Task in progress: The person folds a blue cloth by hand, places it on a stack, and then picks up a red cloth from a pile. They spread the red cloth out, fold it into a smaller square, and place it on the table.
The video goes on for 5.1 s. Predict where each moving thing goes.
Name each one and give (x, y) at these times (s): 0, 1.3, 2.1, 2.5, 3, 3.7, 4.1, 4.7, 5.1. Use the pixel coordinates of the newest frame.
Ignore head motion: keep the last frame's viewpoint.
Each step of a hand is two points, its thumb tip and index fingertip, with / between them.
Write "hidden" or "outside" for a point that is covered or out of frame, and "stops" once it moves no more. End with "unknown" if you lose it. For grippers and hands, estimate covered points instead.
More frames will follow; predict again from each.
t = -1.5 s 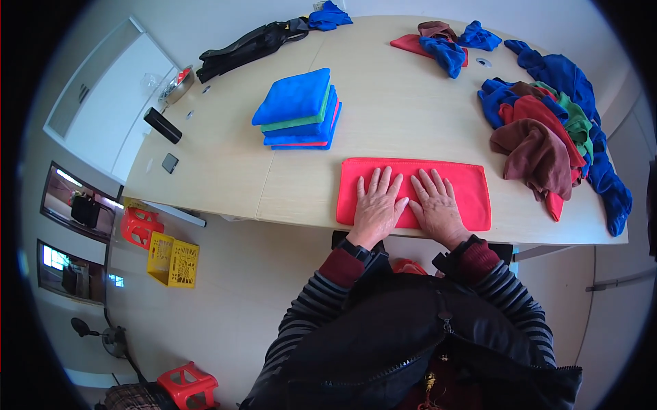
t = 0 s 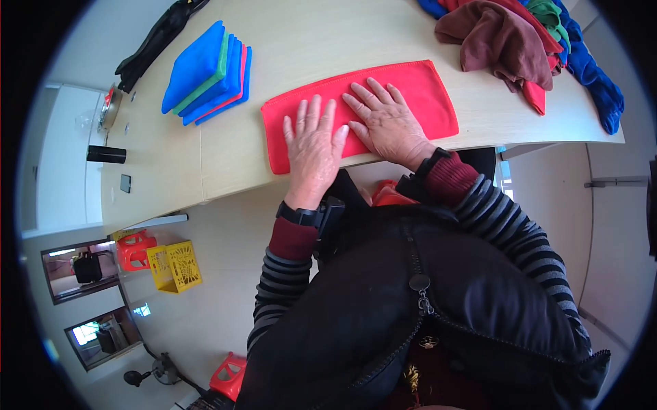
red cloth: (357, 115) (358, 114) (348, 117) (349, 106) (368, 96) (375, 100) (363, 107) (367, 100) (371, 101)
left hand: (341, 129)/(325, 102) (310, 117)/(292, 95) (271, 121)/(271, 111) (306, 76)/(298, 54) (407, 83)/(383, 51) (369, 122)/(354, 92) (351, 117)/(333, 89) (357, 145)/(352, 119) (346, 137)/(346, 113)

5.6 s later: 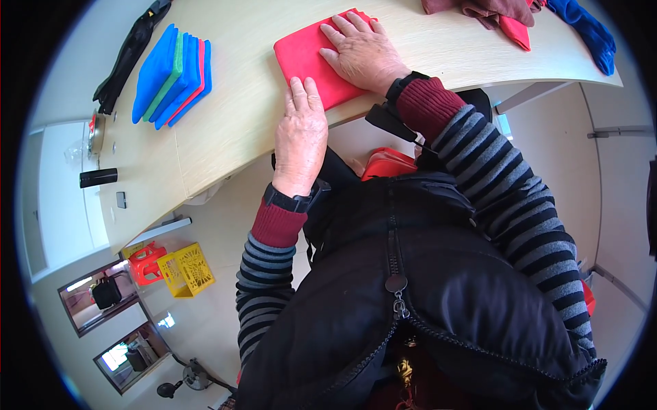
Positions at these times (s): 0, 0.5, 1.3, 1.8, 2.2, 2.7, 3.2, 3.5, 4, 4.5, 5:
red cloth: (328, 59) (332, 63) (336, 62) (344, 61) (347, 60) (330, 69) (326, 72) (331, 72) stops
left hand: (306, 110)/(304, 79) (294, 99)/(287, 68) (313, 65)/(293, 44) (319, 61)/(305, 39) (327, 54)/(307, 36) (299, 74)/(282, 61) (307, 78)/(288, 60) (329, 72)/(314, 46) (323, 68)/(304, 43) (301, 61)/(291, 33) (291, 51)/(294, 34)

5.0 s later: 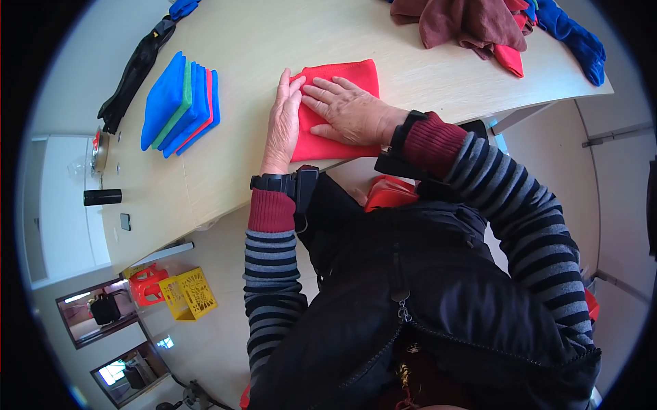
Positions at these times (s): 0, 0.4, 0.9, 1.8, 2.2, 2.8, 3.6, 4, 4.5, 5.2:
red cloth: (334, 110) (334, 111) (336, 111) (315, 114) (315, 112) (312, 115) (317, 107) (311, 113) stops
left hand: (294, 89)/(297, 70) (291, 82)/(292, 69) (325, 98)/(309, 73) (295, 140)/(280, 122) (318, 128)/(299, 100) (291, 136)/(271, 115) (289, 147)/(280, 117) (295, 129)/(279, 107) (307, 130)/(285, 107) (322, 152)/(295, 124)
right hand: (315, 131)/(302, 98) (324, 132)/(316, 105) (337, 113)/(348, 73) (312, 112)/(310, 78) (311, 117)/(310, 85) (316, 110)/(313, 78) (325, 128)/(321, 98) (306, 131)/(303, 103) unknown

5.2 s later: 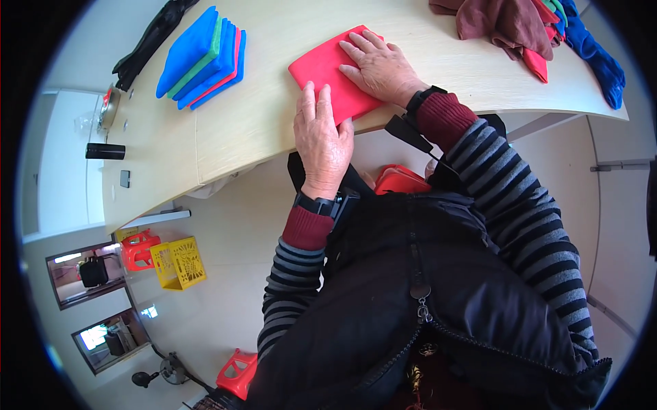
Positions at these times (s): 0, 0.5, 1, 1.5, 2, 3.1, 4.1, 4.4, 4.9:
red cloth: (343, 78) (342, 74) (342, 78) (350, 85) (366, 82) (361, 67) (339, 80) (337, 82) (333, 86)
left hand: (346, 119)/(325, 86) (335, 119)/(318, 83) (311, 125)/(311, 97) (315, 97)/(292, 77) (312, 69)/(299, 59) (340, 118)/(315, 95) (296, 110)/(307, 81) (312, 90)/(303, 66) (322, 94)/(304, 69)

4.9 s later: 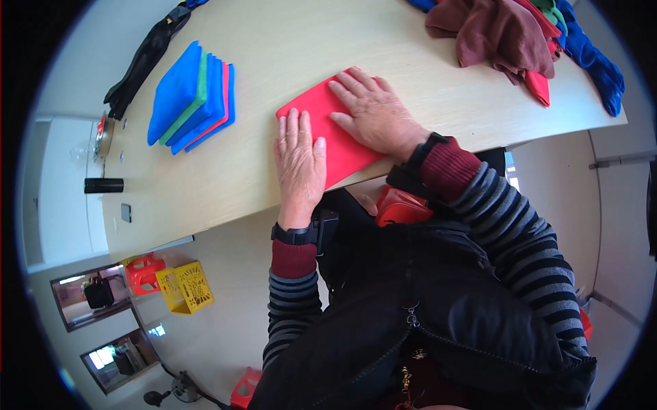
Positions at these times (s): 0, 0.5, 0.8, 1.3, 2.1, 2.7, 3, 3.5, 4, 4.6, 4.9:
red cloth: (335, 127) (341, 125) (341, 125) (341, 125) (335, 121) (334, 117) (332, 125) (339, 122) (340, 120) (339, 124) (343, 116)
left hand: (324, 138)/(303, 111) (363, 366)/(380, 368) outside outside (321, 132)/(304, 107) (318, 132)/(301, 106) (322, 146)/(305, 117) (337, 160)/(313, 126) (343, 180)/(323, 134) (347, 176)/(324, 140) (357, 167)/(332, 135)
right hand: (336, 113)/(337, 79) (358, 100)/(357, 70) (374, 102)/(373, 75) (378, 103)/(379, 79) (334, 117)/(337, 82) (316, 129)/(314, 98) (316, 132)/(311, 102) (322, 133)/(319, 102) (346, 147)/(339, 109) (368, 165)/(345, 136) (386, 145)/(359, 125)

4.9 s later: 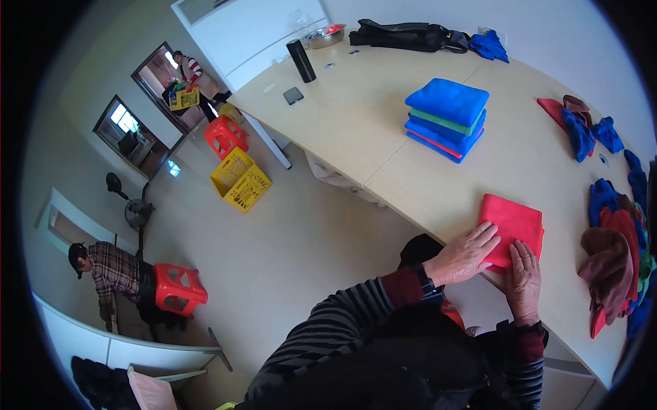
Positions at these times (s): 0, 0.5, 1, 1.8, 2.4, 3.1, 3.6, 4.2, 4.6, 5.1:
left hand: (487, 265)/(498, 235) (485, 255)/(496, 234) (485, 259)/(497, 236) (473, 265)/(489, 247) (503, 243)/(509, 220) (500, 232)/(505, 209) (479, 233)/(489, 213) (473, 223)/(480, 202) (475, 223)/(483, 203) (476, 226)/(484, 207)
right hand: (511, 271)/(514, 246) (527, 274)/(526, 244) (532, 279)/(531, 247) (539, 283)/(535, 254) (512, 250)/(520, 227) (516, 260)/(528, 238) (644, 250)/(638, 246) (558, 262)/(557, 250) (541, 261)/(544, 251) (495, 229)/(511, 207)

